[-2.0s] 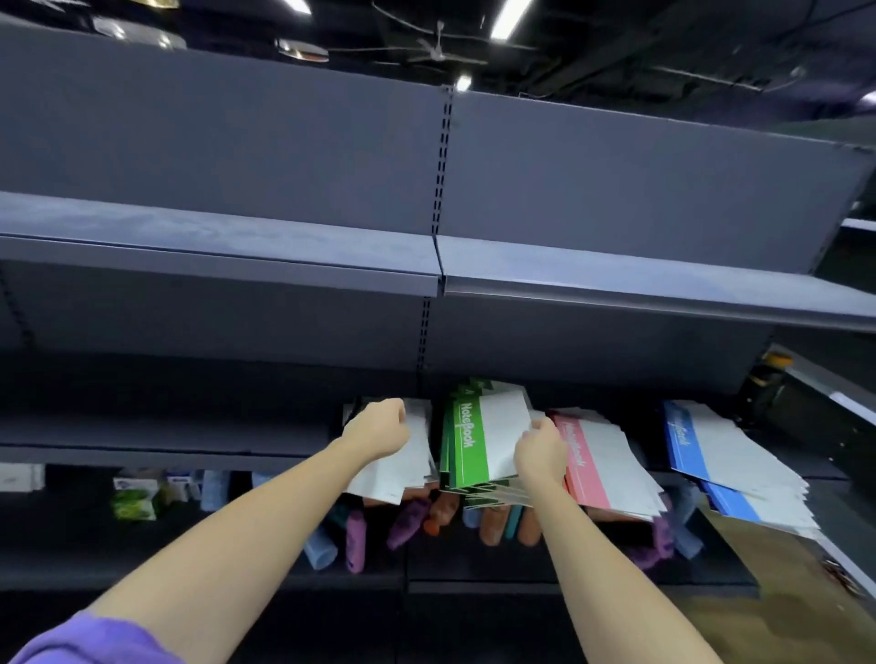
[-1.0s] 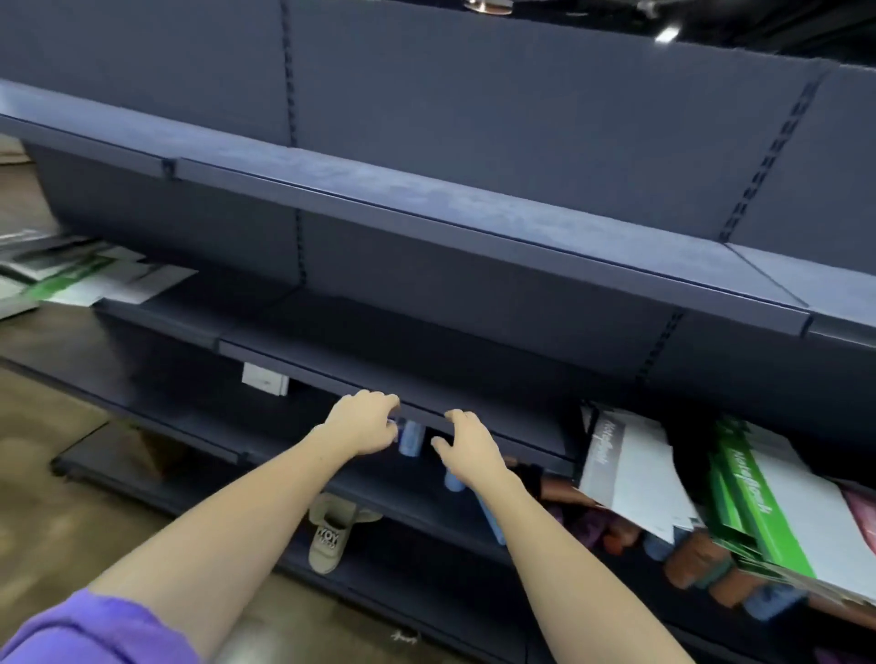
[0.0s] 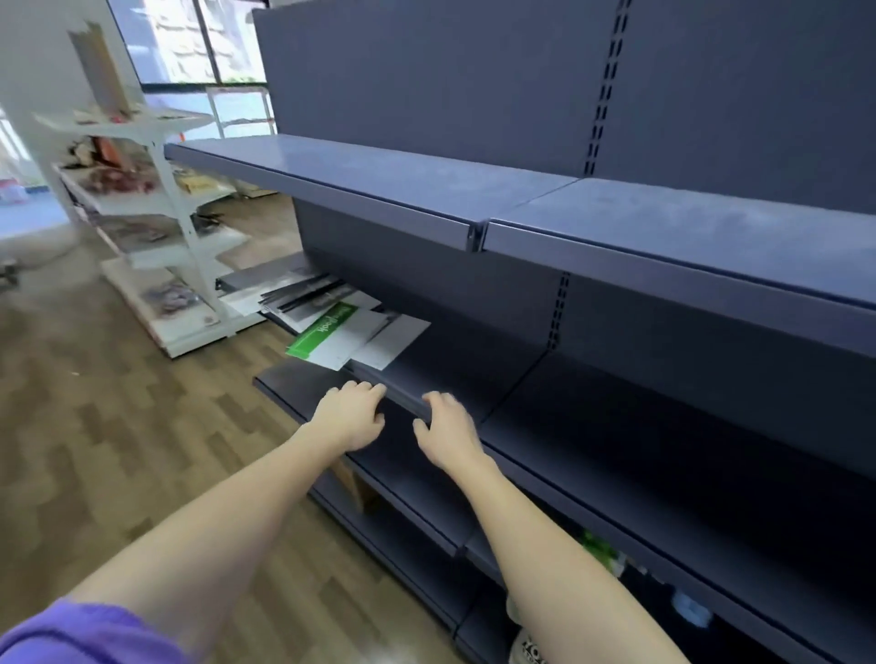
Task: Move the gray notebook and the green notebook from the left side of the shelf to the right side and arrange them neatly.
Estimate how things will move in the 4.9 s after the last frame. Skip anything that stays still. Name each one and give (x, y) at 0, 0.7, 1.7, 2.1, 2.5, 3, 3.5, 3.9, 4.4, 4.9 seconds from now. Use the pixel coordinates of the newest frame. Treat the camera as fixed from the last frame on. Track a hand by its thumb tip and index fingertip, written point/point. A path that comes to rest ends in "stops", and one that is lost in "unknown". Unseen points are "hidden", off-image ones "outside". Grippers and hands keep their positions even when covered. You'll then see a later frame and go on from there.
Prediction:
green and white notebook: (335, 335) (335, 335) (343, 333) (340, 335) (349, 347) (369, 371) (467, 432) (650, 663) outside hidden
gray and white notebook: (390, 341) (390, 341) (393, 345) (395, 344) (355, 357) (374, 379) (453, 418) (676, 554) outside outside
left hand: (381, 413)/(380, 395) (319, 343)/(318, 333) (330, 350)/(328, 336) (327, 352)/(325, 341) (335, 378)/(325, 339) (354, 369)/(350, 351) (428, 392)/(435, 385) (618, 575)/(628, 560) outside outside
right hand: (418, 419)/(426, 397) (359, 368)/(367, 349) (376, 362)/(393, 363) (372, 372)/(385, 370) (359, 385)/(358, 382) (370, 413)/(376, 405) (478, 511)/(485, 497) outside outside unknown

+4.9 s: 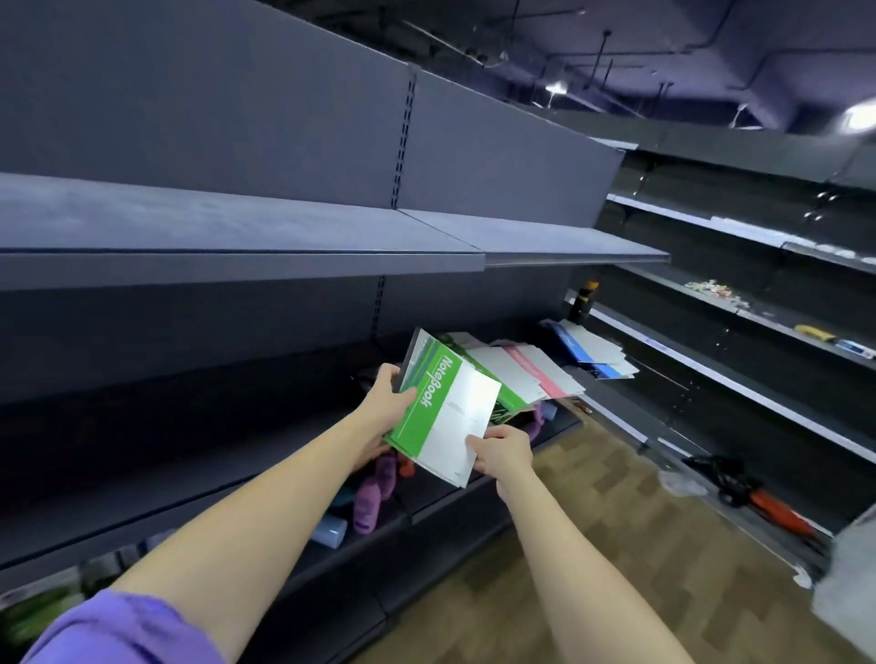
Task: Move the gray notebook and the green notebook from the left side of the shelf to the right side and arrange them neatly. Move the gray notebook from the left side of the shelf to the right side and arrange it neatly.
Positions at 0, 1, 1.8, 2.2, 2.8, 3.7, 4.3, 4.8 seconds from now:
green and white notebook: (448, 411) (431, 381) (487, 375) (492, 376) (502, 371) stops
gray and white notebook: (415, 361) (409, 346) (421, 391) (421, 401) stops
left hand: (412, 394)/(405, 385) (426, 363)/(399, 354) (421, 386)/(395, 379) (418, 408)/(403, 394) (324, 464)/(294, 441) outside unknown
right hand: (470, 448)/(476, 443) (524, 384)/(517, 380) (520, 378)/(513, 376) (489, 388)/(482, 380) (374, 451)/(359, 429) outside unknown

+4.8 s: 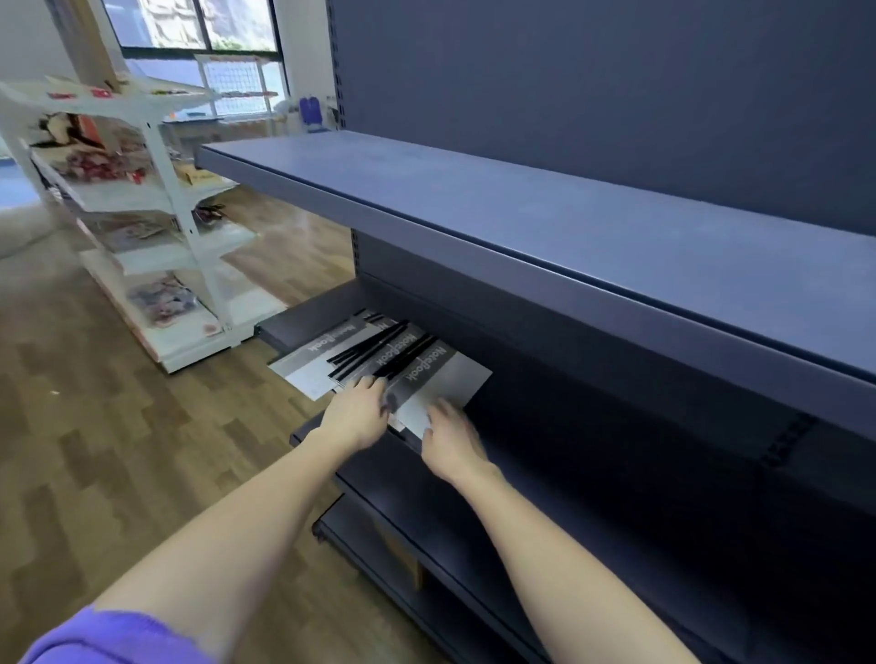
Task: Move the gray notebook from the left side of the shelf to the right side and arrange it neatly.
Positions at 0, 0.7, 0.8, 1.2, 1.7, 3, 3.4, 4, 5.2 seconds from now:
gray and white notebook: (441, 386) (441, 386) (441, 386) (475, 415) (468, 416) (653, 610) outside hidden hidden
gray and white notebook: hidden (438, 384) (438, 384) (439, 393) (443, 388) (591, 532) outside hidden hidden
left hand: (386, 403)/(385, 386) (418, 417)/(408, 413) (421, 422)/(410, 414) (436, 411)/(420, 388) (441, 416)/(419, 386) (608, 557)/(585, 493) outside unknown
right hand: (428, 430)/(432, 407) (472, 444)/(485, 438) (474, 440)/(486, 432) (468, 453)/(472, 425) (436, 466)/(468, 426) outside/(670, 629) outside unknown

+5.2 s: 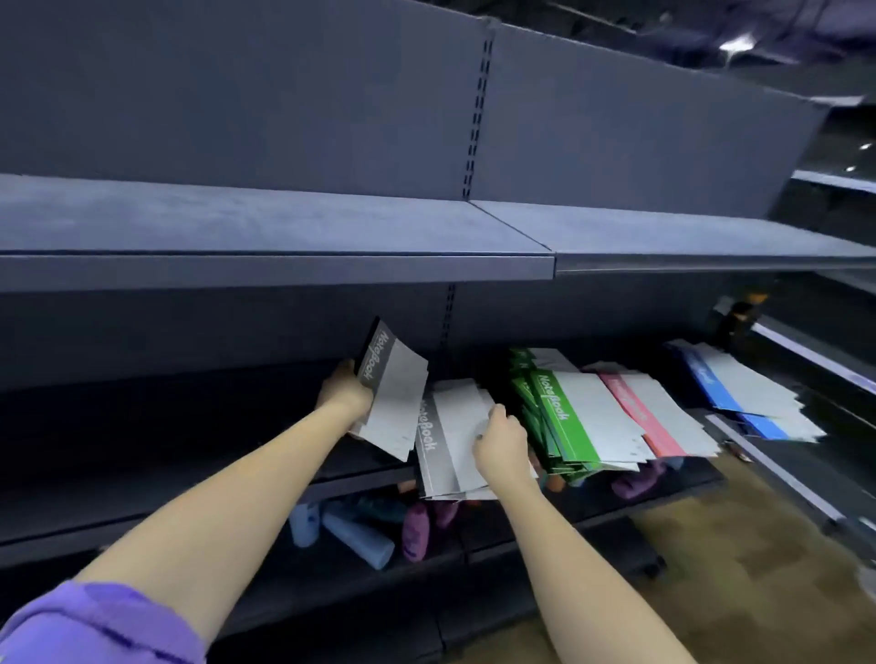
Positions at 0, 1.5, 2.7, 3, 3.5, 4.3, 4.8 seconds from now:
gray and white notebook: (391, 389) (448, 432) hidden hidden hidden hidden hidden
left hand: (361, 387)/(356, 368) (413, 443)/(404, 433) outside outside unknown
right hand: (491, 439)/(492, 422) (472, 454)/(468, 447) outside outside outside outside outside

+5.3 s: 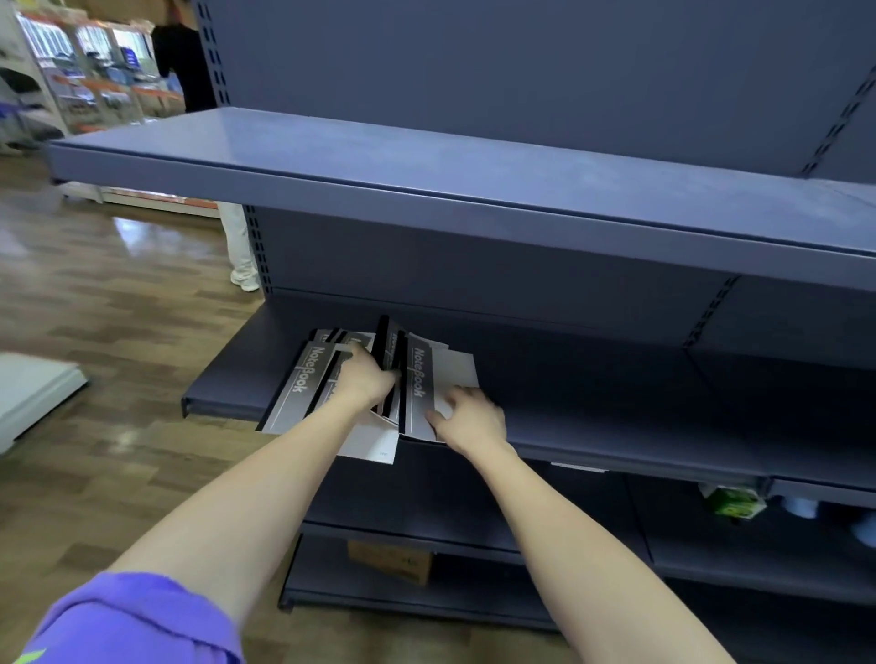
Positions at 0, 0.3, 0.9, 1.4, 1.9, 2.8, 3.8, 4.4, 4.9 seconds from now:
bunch of gray and white notebooks: (433, 383) (437, 383) (651, 452) outside outside outside outside outside outside
left hand: (396, 373)/(361, 353) (407, 380)/(401, 371) (638, 438)/(624, 415) outside outside outside outside outside outside
right hand: (429, 409)/(446, 394) (436, 412)/(453, 393) (680, 469)/(707, 470) outside outside outside outside outside outside

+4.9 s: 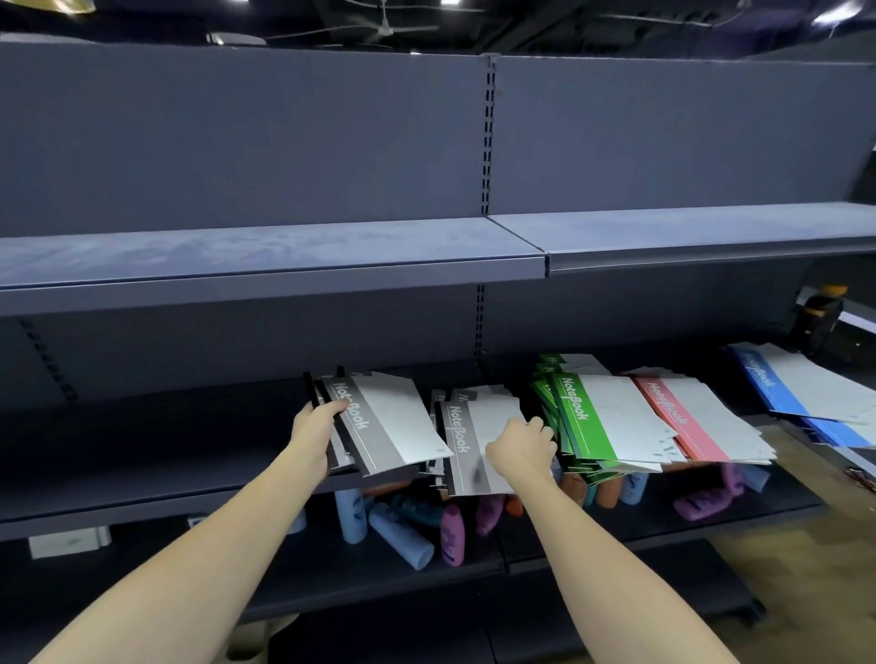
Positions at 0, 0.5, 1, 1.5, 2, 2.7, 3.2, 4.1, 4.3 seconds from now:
bunch of gray and white notebooks: (383, 423) (430, 432) (404, 418) (404, 416) (436, 411) (478, 432) (421, 447) hidden hidden
left hand: (353, 396)/(326, 395) (395, 415)/(369, 412) (375, 402)/(361, 397) (396, 415)/(387, 404) (417, 416)/(410, 407) (351, 431)/(362, 424) outside/(13, 522) outside outside
right hand: (505, 442)/(512, 431) (476, 438)/(489, 439) (504, 428)/(511, 416) (512, 438)/(523, 429) (461, 419)/(473, 414) (429, 431)/(439, 413) (83, 526)/(109, 492) outside outside

